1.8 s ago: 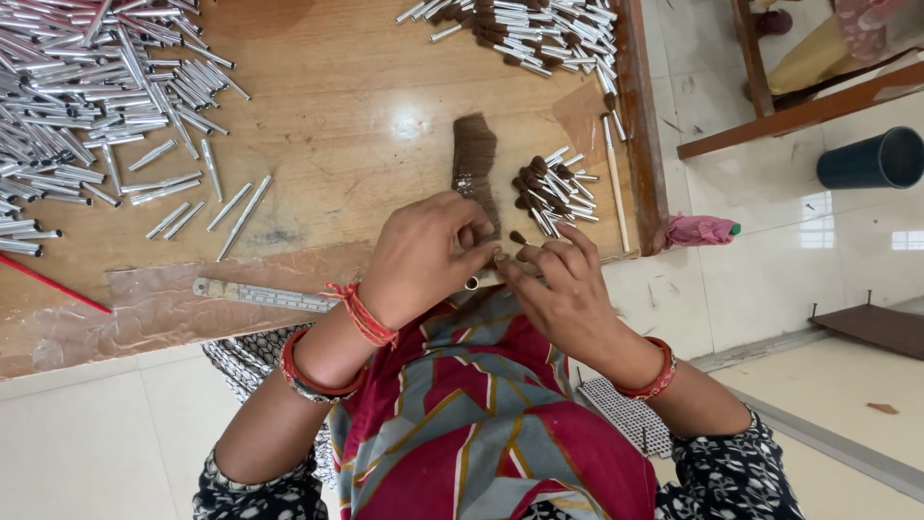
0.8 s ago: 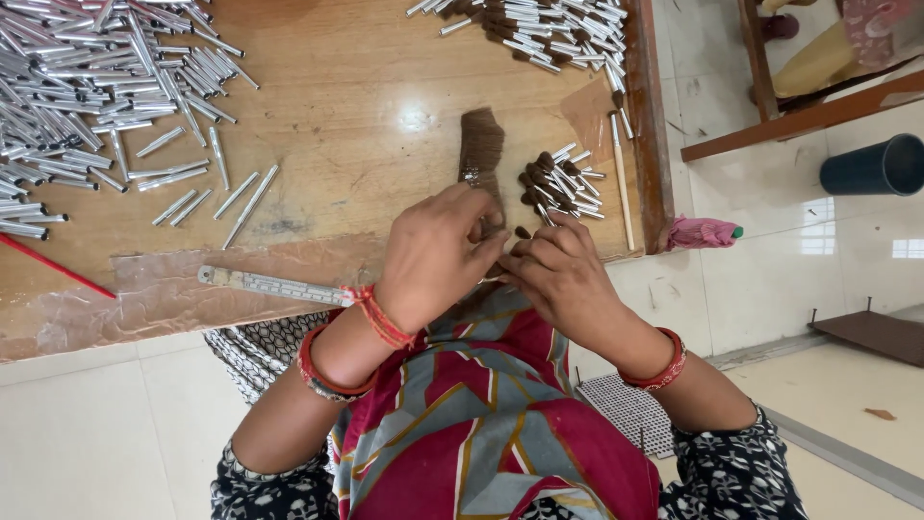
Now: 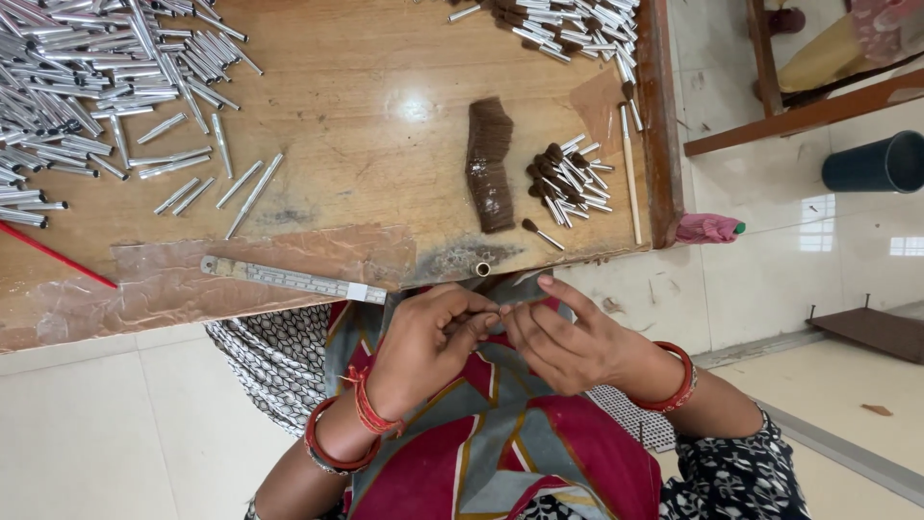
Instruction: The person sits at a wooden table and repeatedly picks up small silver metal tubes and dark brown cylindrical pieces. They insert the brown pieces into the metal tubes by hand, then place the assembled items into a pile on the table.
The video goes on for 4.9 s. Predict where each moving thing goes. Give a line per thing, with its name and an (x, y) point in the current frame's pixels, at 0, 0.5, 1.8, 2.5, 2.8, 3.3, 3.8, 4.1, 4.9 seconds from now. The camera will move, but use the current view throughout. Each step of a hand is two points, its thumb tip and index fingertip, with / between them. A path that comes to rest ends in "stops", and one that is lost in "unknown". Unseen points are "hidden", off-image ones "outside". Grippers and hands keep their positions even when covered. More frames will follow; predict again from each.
small brass cup mould: (482, 269) (482, 269) (482, 269) (496, 290) (496, 273) (492, 273) (485, 275) stops
small tuft of brown bristles: (500, 316) (497, 318) (491, 281) (496, 287) (494, 271) (491, 272) (485, 274) (486, 276) (491, 289)
left hand: (487, 320)/(493, 310) (496, 323)/(499, 322) (482, 296)/(476, 257) (478, 306)/(471, 242) (476, 296)/(466, 248) (490, 297)/(472, 267) (485, 289)/(475, 266) (473, 287)/(471, 266) (479, 310)/(491, 301)
right hand: (523, 322)/(512, 307) (506, 336)/(503, 315) (505, 311)/(501, 269) (499, 309)/(502, 265) (499, 284)/(493, 258) (498, 285)/(489, 256) (499, 286)/(486, 257) (494, 297)/(482, 258) (509, 298)/(502, 288)

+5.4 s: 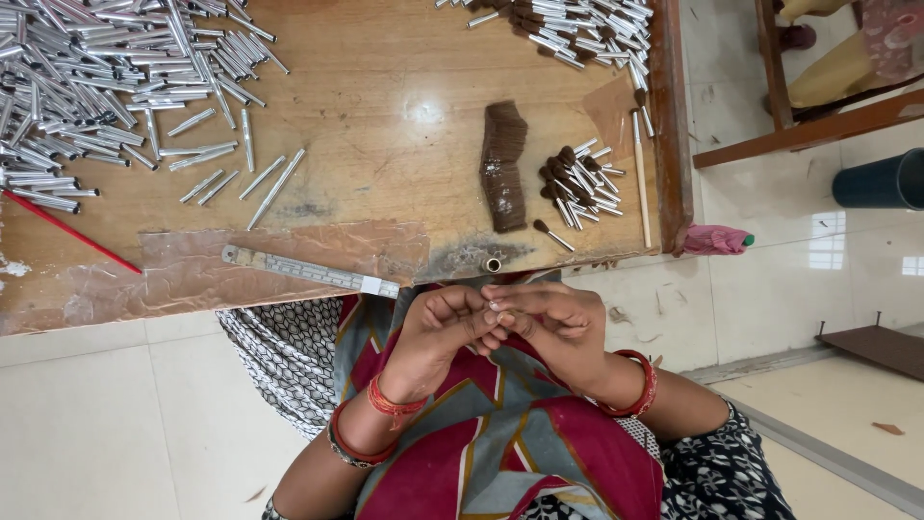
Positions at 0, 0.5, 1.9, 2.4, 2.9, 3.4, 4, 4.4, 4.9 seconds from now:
silver metal tube: hidden hidden hidden (490, 319) (493, 317) (486, 302) (485, 308) (477, 303) (484, 308)
left hand: (489, 315)/(496, 319) (486, 320)/(486, 321) (310, 196)/(311, 162) (472, 303)/(472, 295) (477, 304)/(476, 300) (469, 297)/(463, 292) (468, 303)/(464, 296) (472, 308)/(464, 294) (472, 310)/(469, 299)
right hand: (513, 317)/(505, 305) (503, 339)/(492, 298) (521, 311)/(510, 303) (512, 324)/(513, 313) (504, 321)/(503, 308) (502, 312)/(492, 290) (501, 324)/(489, 291) (508, 332)/(503, 297) (503, 332)/(503, 299)

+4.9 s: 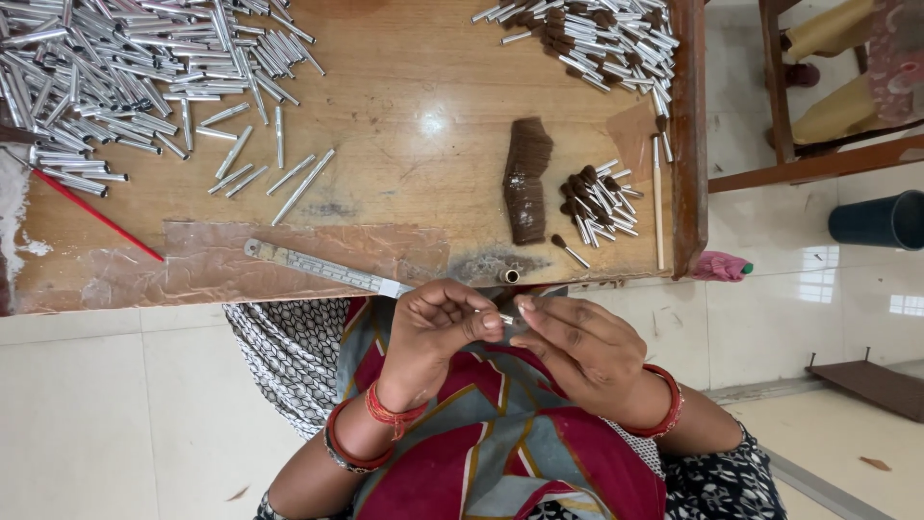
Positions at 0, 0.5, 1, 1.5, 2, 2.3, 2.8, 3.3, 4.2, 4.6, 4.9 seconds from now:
small tuft of brown bristles: (517, 318) (519, 313) (510, 301) (479, 269) (518, 289) hidden hidden hidden hidden (430, 296) (416, 294)
silver metal tube: (500, 316) (502, 312) (485, 292) (454, 259) (485, 271) (492, 276) (500, 280) (498, 290) (495, 307) (447, 302) (430, 299)
thin wooden stick tool: (658, 202) (658, 202) (658, 202) (642, 219) (570, 360) (568, 358) (683, 226) (657, 209) stops
left hand: (487, 317)/(485, 306) (484, 316)/(476, 307) (481, 298)/(481, 285) (452, 264)/(453, 253) (474, 274)/(474, 261) (480, 280)/(475, 269) (503, 291)/(500, 273) (517, 308)/(518, 292) (484, 343)/(493, 326) (393, 309)/(383, 288) (383, 307)/(379, 286)
right hand: (518, 341)/(523, 308) (505, 355)/(520, 304) (575, 269)/(588, 239) (634, 222)/(629, 181) (546, 307)/(521, 282) (546, 306)/(519, 284) (661, 206)/(666, 186) (524, 296)/(524, 281) (507, 318)/(505, 307) (463, 315)/(447, 296) (446, 313)/(430, 296)

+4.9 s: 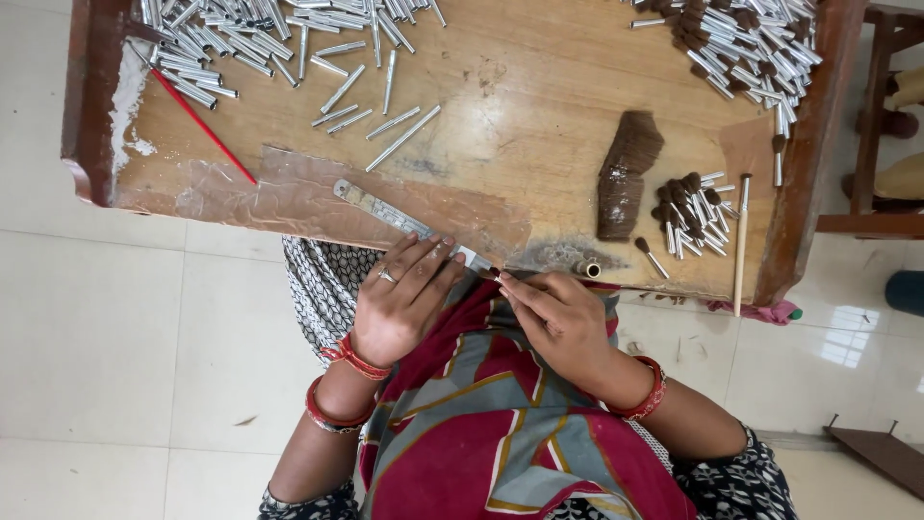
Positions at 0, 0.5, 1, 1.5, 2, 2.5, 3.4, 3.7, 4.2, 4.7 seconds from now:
small tuft of brown bristles: (487, 273) (484, 267) (499, 272) (553, 293) hidden hidden hidden hidden hidden hidden
silver metal tube: (500, 280) (495, 276) (512, 284) (556, 308) (567, 311) hidden hidden hidden hidden hidden
silver tube with brown brush tip: (651, 257) (651, 257) (651, 257) (651, 257) (651, 257) (651, 257) (678, 258) hidden hidden hidden
small bunch of assembled brush heads: (693, 214) (693, 214) (693, 214) (693, 214) (693, 214) (693, 214) (693, 214) (706, 216) (721, 207) (710, 188)
left hand: (454, 278)/(459, 256) (458, 277)/(462, 253) (509, 300)/(506, 286) (545, 318)/(549, 309) (564, 334)/(564, 324) (639, 205)/(672, 133) (631, 240)/(638, 216) (659, 236)/(675, 235) (676, 234)/(685, 228) (511, 254)/(503, 240)
right hand: (510, 299)/(503, 277) (502, 295)/(496, 276) (518, 306)/(532, 299) (573, 305)/(568, 290) (583, 318)/(582, 313) (709, 253)/(701, 223) (678, 272)/(696, 259) (685, 262)/(697, 254) (703, 253)/(713, 244) (573, 318)/(584, 283)

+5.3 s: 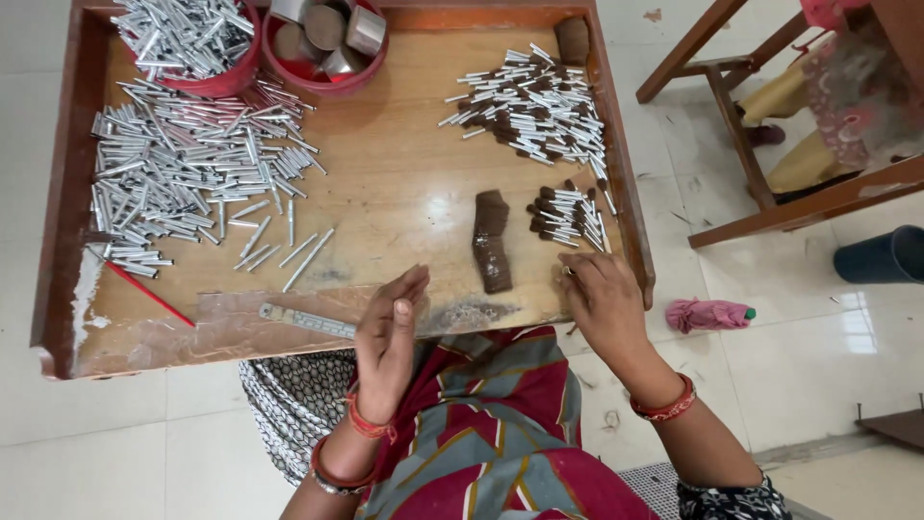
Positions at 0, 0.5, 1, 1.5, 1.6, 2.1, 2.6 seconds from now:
long stack of brown bristles: (491, 241) (489, 254) (488, 261) (491, 259) (490, 257) (486, 268) (484, 267)
left hand: (407, 304)/(415, 284) (473, 255)/(456, 216) (470, 255)/(455, 215) (480, 245)/(464, 201) (489, 249)/(471, 204) (493, 261)/(474, 210) (490, 266)/(471, 215)
right hand: (563, 280)/(564, 256) (500, 307)/(485, 199) (496, 282)/(494, 192) (536, 240)/(519, 196) (530, 246)/(517, 199) (570, 263)/(546, 208) (570, 269)/(551, 215)

